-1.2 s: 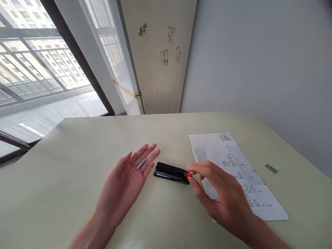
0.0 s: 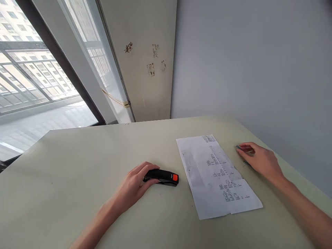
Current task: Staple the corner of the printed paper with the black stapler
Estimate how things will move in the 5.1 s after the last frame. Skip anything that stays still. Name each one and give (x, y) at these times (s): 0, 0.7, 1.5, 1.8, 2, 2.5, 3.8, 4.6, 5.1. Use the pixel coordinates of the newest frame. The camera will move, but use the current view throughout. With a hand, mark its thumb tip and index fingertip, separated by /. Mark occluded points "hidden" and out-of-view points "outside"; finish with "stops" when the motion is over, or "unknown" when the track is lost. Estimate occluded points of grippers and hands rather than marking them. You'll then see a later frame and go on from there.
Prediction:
black stapler with orange button: (161, 178) (124, 139) stops
printed white paper: (212, 173) (212, 173) (192, 178) (154, 193) (141, 195) (121, 199) stops
silver strip of staples: (239, 148) (245, 164) hidden hidden hidden (132, 188) stops
left hand: (157, 178)/(159, 171) (123, 139)/(121, 135) (120, 155)/(109, 144) (125, 160)/(119, 146) (131, 175)/(126, 153) (108, 173)/(103, 158) (98, 165)/(100, 160) (101, 166)/(102, 160) (101, 167)/(101, 161)
right hand: (240, 150)/(241, 149) (244, 167)/(244, 161) (209, 182)/(205, 168) (175, 189)/(167, 177) (161, 192)/(150, 181) (185, 166)/(183, 164) (180, 171)/(178, 175) (180, 172)/(178, 176) (179, 173)/(177, 178)

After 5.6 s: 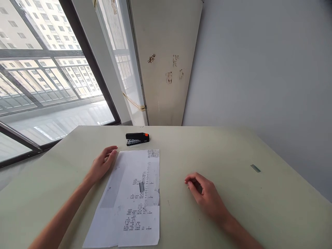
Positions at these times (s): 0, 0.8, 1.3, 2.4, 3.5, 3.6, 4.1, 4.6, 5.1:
black stapler with orange button: (137, 139) (137, 138) (159, 146) (191, 188) (191, 189) (191, 189) (189, 191) (193, 185) (193, 183)
left hand: (115, 152)/(117, 149) (141, 138)/(140, 134) (160, 149)/(158, 142) (183, 195)/(182, 181) (175, 198)/(179, 187) (175, 198)/(179, 187) (176, 196)/(181, 192) (165, 186)/(168, 184) (142, 171)/(148, 167)
right hand: (188, 182)/(186, 186) (188, 182)/(186, 185) (194, 177)/(190, 178) (206, 173)/(201, 172) (206, 176)/(197, 176) (206, 175)/(197, 176) (188, 192)/(188, 187) (190, 189)/(189, 182) (192, 185)/(191, 177)

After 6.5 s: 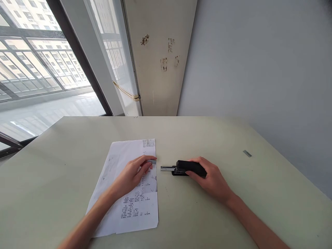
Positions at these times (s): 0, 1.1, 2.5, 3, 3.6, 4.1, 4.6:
black stapler with orange button: (189, 169) (188, 170) (189, 171) (191, 179) (189, 183) (185, 189) (183, 191)
silver strip of staples: (153, 162) (162, 169) (164, 171) (169, 188) (174, 192) hidden hidden
left hand: (150, 163)/(156, 161) (159, 171)/(164, 170) (163, 173)/(165, 171) (167, 196)/(168, 191) (175, 202)/(173, 190) (176, 205)/(171, 192) (176, 202)/(168, 196)
right hand: (188, 171)/(188, 165) (188, 172)/(187, 168) (188, 173)/(188, 168) (192, 171)/(192, 177) (197, 162)/(192, 174) (191, 170)/(188, 180) (189, 175)/(187, 180)

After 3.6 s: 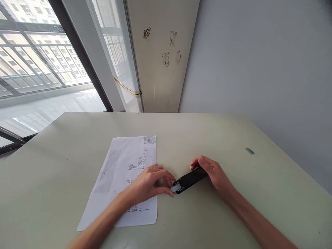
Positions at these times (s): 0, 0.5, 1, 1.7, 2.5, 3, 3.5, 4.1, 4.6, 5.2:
black stapler with orange button: (191, 178) (186, 185) (184, 186) (185, 187) (191, 169) (194, 168) (194, 168) (194, 167) (192, 166) (192, 164)
printed white paper: (127, 178) (127, 178) (127, 178) (127, 178) (135, 201) (141, 207) (142, 210) (141, 210) (146, 210) (147, 209)
left hand: (176, 197)/(175, 186) (177, 201)/(173, 188) (177, 198)/(169, 192) (127, 146)/(124, 139) (140, 155)/(132, 156) (144, 160)/(137, 162) (146, 160)/(139, 164) (146, 159)/(139, 163) (148, 160)/(141, 165) (149, 160)/(142, 165)
right hand: (199, 158)/(193, 170) (193, 165)/(189, 176) (191, 171)/(188, 176) (182, 195)/(183, 184) (193, 171)/(195, 165) (194, 170)/(197, 164) (195, 170)/(197, 166) (194, 168)/(197, 164) (192, 167)/(195, 164) (192, 156)/(189, 153)

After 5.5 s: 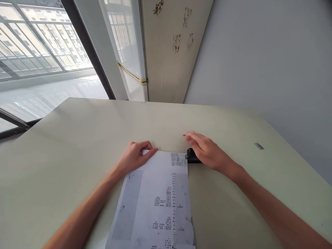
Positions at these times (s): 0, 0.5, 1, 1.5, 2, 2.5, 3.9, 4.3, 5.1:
printed white paper: (156, 197) (156, 198) (157, 198) (158, 199) (160, 199) (160, 200) (162, 200) (161, 201) (162, 198)
right hand: (187, 138)/(182, 139) (183, 136)/(183, 148) (182, 139)/(182, 149) (182, 139)/(182, 149) (182, 139)/(183, 149) (182, 139)/(181, 149) (182, 139)/(186, 150) (182, 140)/(181, 149) (186, 134)/(179, 138)

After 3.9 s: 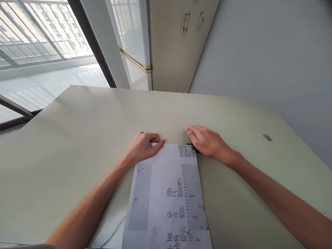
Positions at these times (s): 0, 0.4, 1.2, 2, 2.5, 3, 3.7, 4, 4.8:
black stapler with orange button: (203, 147) (203, 148) (205, 146) (205, 149) (206, 149) (210, 147) (210, 147) (210, 147) (201, 141)
printed white paper: (167, 189) (167, 189) (167, 186) (156, 189) (155, 193) (159, 199) (197, 241) outside (251, 204)
left hand: (164, 142)/(153, 148) (163, 141)/(153, 148) (162, 142)/(159, 147) (156, 143)/(152, 147) (153, 141)/(147, 146) (155, 141)/(149, 147) (187, 148)/(174, 151) (198, 116)/(186, 139) (203, 141)/(203, 136)
right hand: (188, 129)/(192, 141) (188, 131)/(186, 140) (192, 125)/(185, 129) (216, 137)/(204, 145) (218, 137)/(206, 145) (216, 166)/(210, 170) (259, 215)/(267, 239) (288, 224)/(295, 248) (291, 175)/(276, 179)

